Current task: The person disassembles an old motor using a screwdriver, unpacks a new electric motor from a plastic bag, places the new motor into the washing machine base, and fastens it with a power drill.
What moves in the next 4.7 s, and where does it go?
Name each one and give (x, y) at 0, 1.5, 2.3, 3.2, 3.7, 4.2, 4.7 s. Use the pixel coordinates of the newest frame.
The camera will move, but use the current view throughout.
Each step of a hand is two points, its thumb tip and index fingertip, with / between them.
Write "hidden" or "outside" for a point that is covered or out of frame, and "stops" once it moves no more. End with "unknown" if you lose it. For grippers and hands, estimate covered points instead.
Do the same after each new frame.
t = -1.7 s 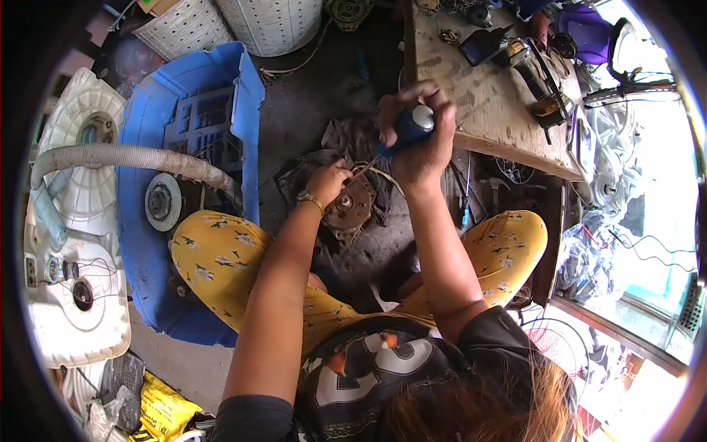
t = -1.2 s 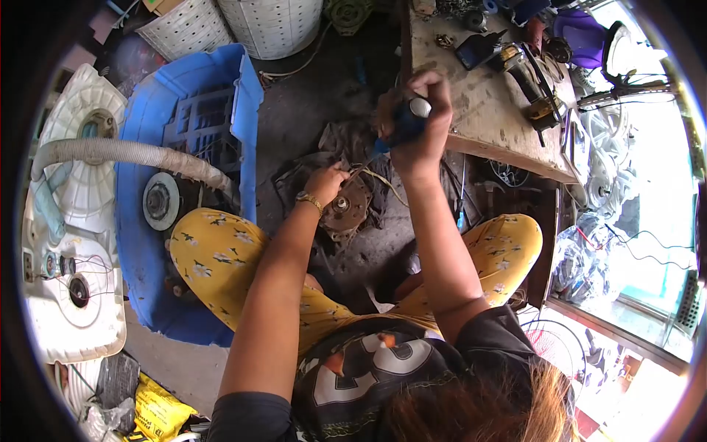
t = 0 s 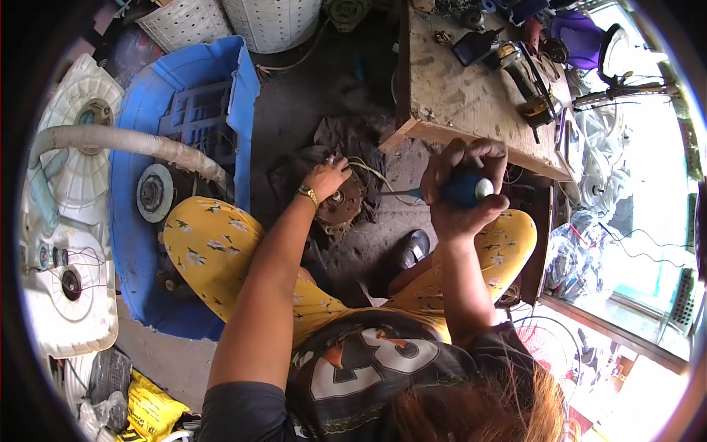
long blue-handled screwdriver: (431, 192) (433, 208) (424, 213) (413, 236) (404, 191) (399, 178) (411, 206)
left hand: (338, 176)/(348, 169) (337, 177)/(346, 167) (342, 180)/(342, 173) (342, 180)/(342, 172) (341, 179)/(344, 171) (341, 182)/(341, 173) (336, 159)/(331, 158)
right hand: (511, 209)/(471, 146) (520, 226)/(469, 198) (508, 223)/(459, 201) (411, 250)/(388, 232) (441, 201)/(450, 183) (478, 211)/(440, 200) (479, 221)/(442, 207)

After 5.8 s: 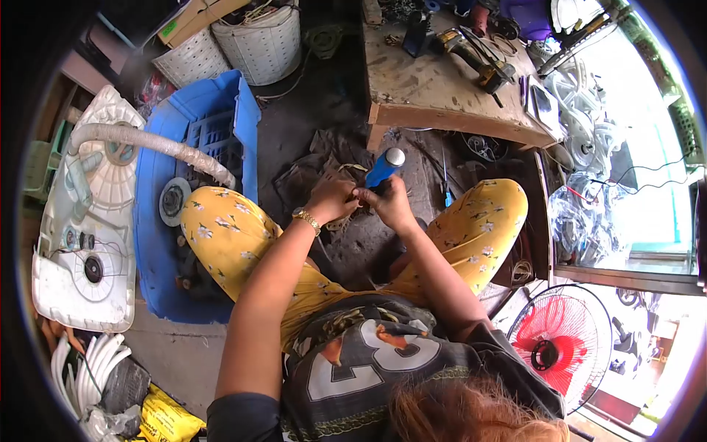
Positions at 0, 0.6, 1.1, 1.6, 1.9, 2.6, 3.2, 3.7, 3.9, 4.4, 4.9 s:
long blue-handled screwdriver: (379, 172) (373, 176) (373, 177) (370, 180) (381, 192) (373, 186) (380, 177) (382, 185) (416, 160) (381, 137) (326, 147)
left hand: (359, 201)/(351, 196) (357, 204)/(357, 190) (349, 204)/(343, 204) (354, 199)/(348, 196) (351, 205)/(349, 195) (360, 197)/(358, 189) (351, 205)/(351, 192) (348, 199)/(348, 198) (346, 200)/(346, 195) (288, 168)/(297, 172) (326, 197)/(308, 199)
right hand: (355, 192)/(362, 185) (358, 197)/(361, 190) (357, 193)/(358, 187) (353, 194)/(356, 191) (354, 198)/(359, 196) (359, 198)/(364, 191) (362, 196)/(366, 192) (360, 200)/(380, 165) (392, 177)/(453, 109) (359, 147)/(391, 105) (311, 156)/(323, 130)

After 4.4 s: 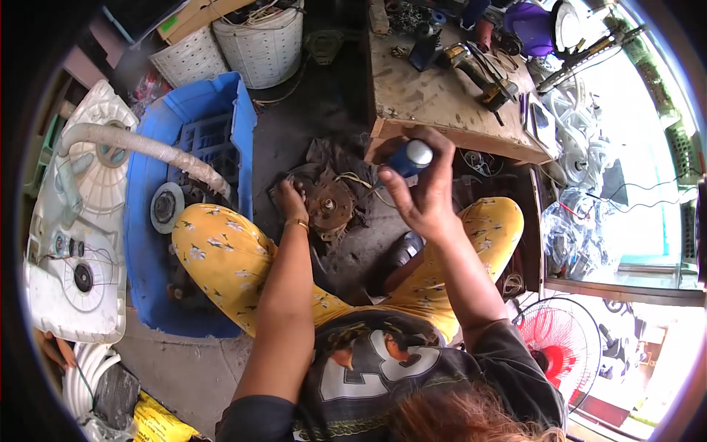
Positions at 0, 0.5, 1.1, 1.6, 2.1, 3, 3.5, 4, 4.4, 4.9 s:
long blue-handled screwdriver: (400, 165) (334, 168) (337, 172) (292, 155) (275, 124) (280, 164) (301, 155) (296, 155) (307, 169) (299, 156)
left hand: (286, 179)/(295, 184) (323, 209)/(304, 210) (320, 207)/(299, 211) (320, 207)/(299, 211) (325, 208)/(306, 206) (308, 191)/(303, 186) (308, 193)/(304, 183) (312, 194)/(308, 187) (316, 205)/(311, 196) (317, 194)/(314, 189)
right hand: (376, 173)/(412, 133) (320, 175)/(336, 151) (325, 171)/(347, 144) (293, 138)/(298, 143) (281, 127)/(277, 134) (286, 187)/(293, 165) (281, 175)/(301, 144) (286, 152)/(288, 137) (315, 125)/(312, 118) (312, 126)/(292, 121)

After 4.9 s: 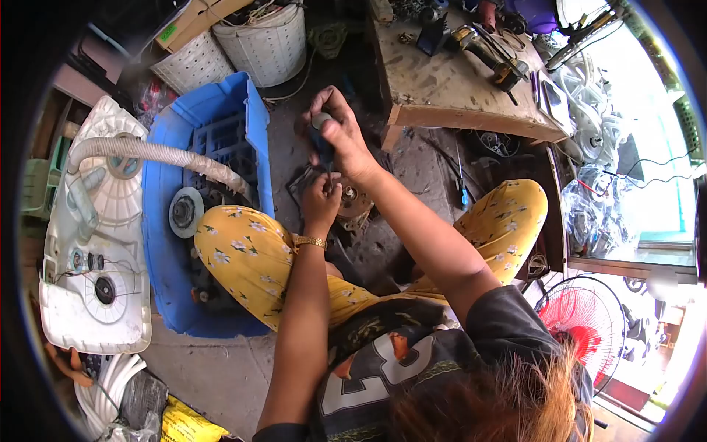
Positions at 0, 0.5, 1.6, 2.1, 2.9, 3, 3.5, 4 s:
long blue-handled screwdriver: (325, 146) (312, 156) (321, 126) (417, 180) (425, 182) stops
left hand: (339, 185)/(335, 181) (333, 181)/(324, 177) (336, 200)/(332, 198) (324, 188)/(322, 192) (319, 192)/(315, 203) (320, 187)/(318, 198) (328, 192)/(333, 193) (329, 196)/(333, 197)
right hand: (334, 116)/(311, 113) (313, 186)/(318, 173) (353, 142)/(345, 154) (419, 192)/(426, 177) (346, 215)/(356, 177) (346, 216)/(356, 179) (353, 209)/(370, 185) (364, 202)/(372, 197)

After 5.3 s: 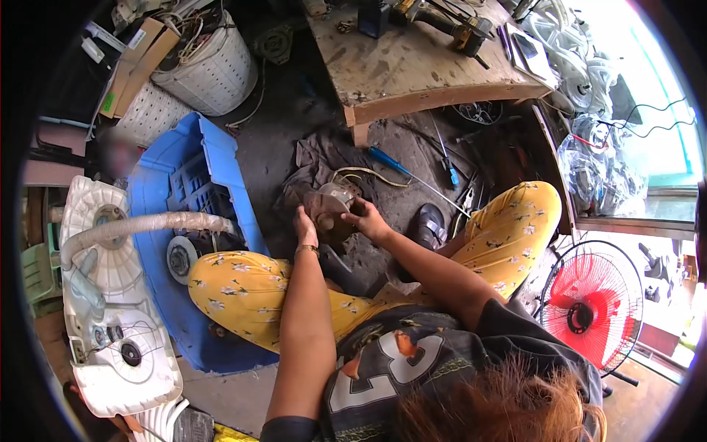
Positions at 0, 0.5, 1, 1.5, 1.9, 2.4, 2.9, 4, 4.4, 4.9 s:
rusty round metal plate: (334, 220) (404, 200) stops
clear plastic motor cover: (337, 196) (334, 209) (333, 209) (335, 211) (335, 210) (335, 210) (330, 199) (406, 159) stops
old motor with wires: (336, 225) (336, 225) (336, 225) (336, 225) (336, 225) (336, 225) (336, 225) (330, 213) (333, 214) (289, 146)
left hand: (299, 204)/(304, 207) (318, 213)/(305, 214) (320, 211)/(311, 214) (319, 202)/(314, 204) (318, 200)/(317, 203) (322, 205)/(320, 208) (306, 188)/(308, 184) (194, 172)/(200, 167) (198, 156)/(205, 150) (189, 146)/(195, 137)
right hand: (342, 214)/(344, 209) (414, 193)/(432, 189) (348, 206)/(354, 192) (346, 205)/(355, 198) (346, 205)/(356, 194) (345, 203)/(351, 195) (348, 197)/(347, 194) (331, 222)/(341, 189) (330, 211)/(333, 186) (282, 139)/(288, 131)

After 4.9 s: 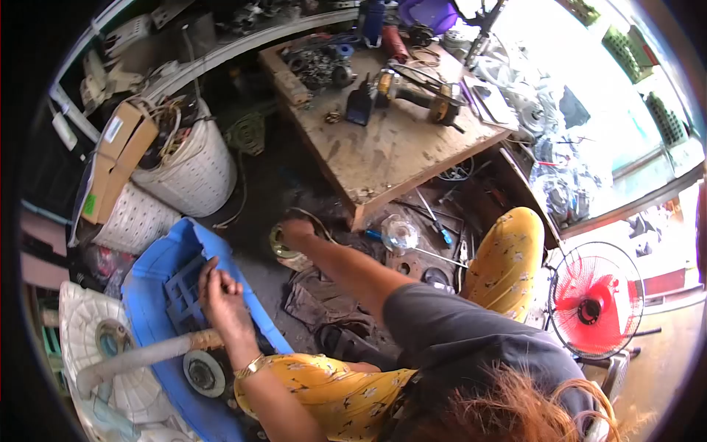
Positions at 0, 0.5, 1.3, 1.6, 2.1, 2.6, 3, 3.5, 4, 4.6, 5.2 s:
new motor in clear plastic bag: (556, 193) (556, 193) (556, 193) (564, 187) (588, 174) (612, 260) (379, 328) (442, 307) (491, 311) (502, 311) (503, 302)
left hand: (212, 270)/(214, 258) (298, 264)/(307, 261) (378, 151)/(381, 150) (378, 155)/(381, 146) (362, 187)/(363, 175) (497, 249)/(518, 248) (370, 358)/(389, 343) (373, 336)/(388, 319) (396, 333)/(408, 315) (417, 315)/(428, 300) (432, 320)/(432, 306)
right hand: (283, 238)/(286, 229) (392, 292)/(375, 281) (547, 211)/(559, 202) (543, 189)/(542, 187) (617, 164)/(612, 162) unknown

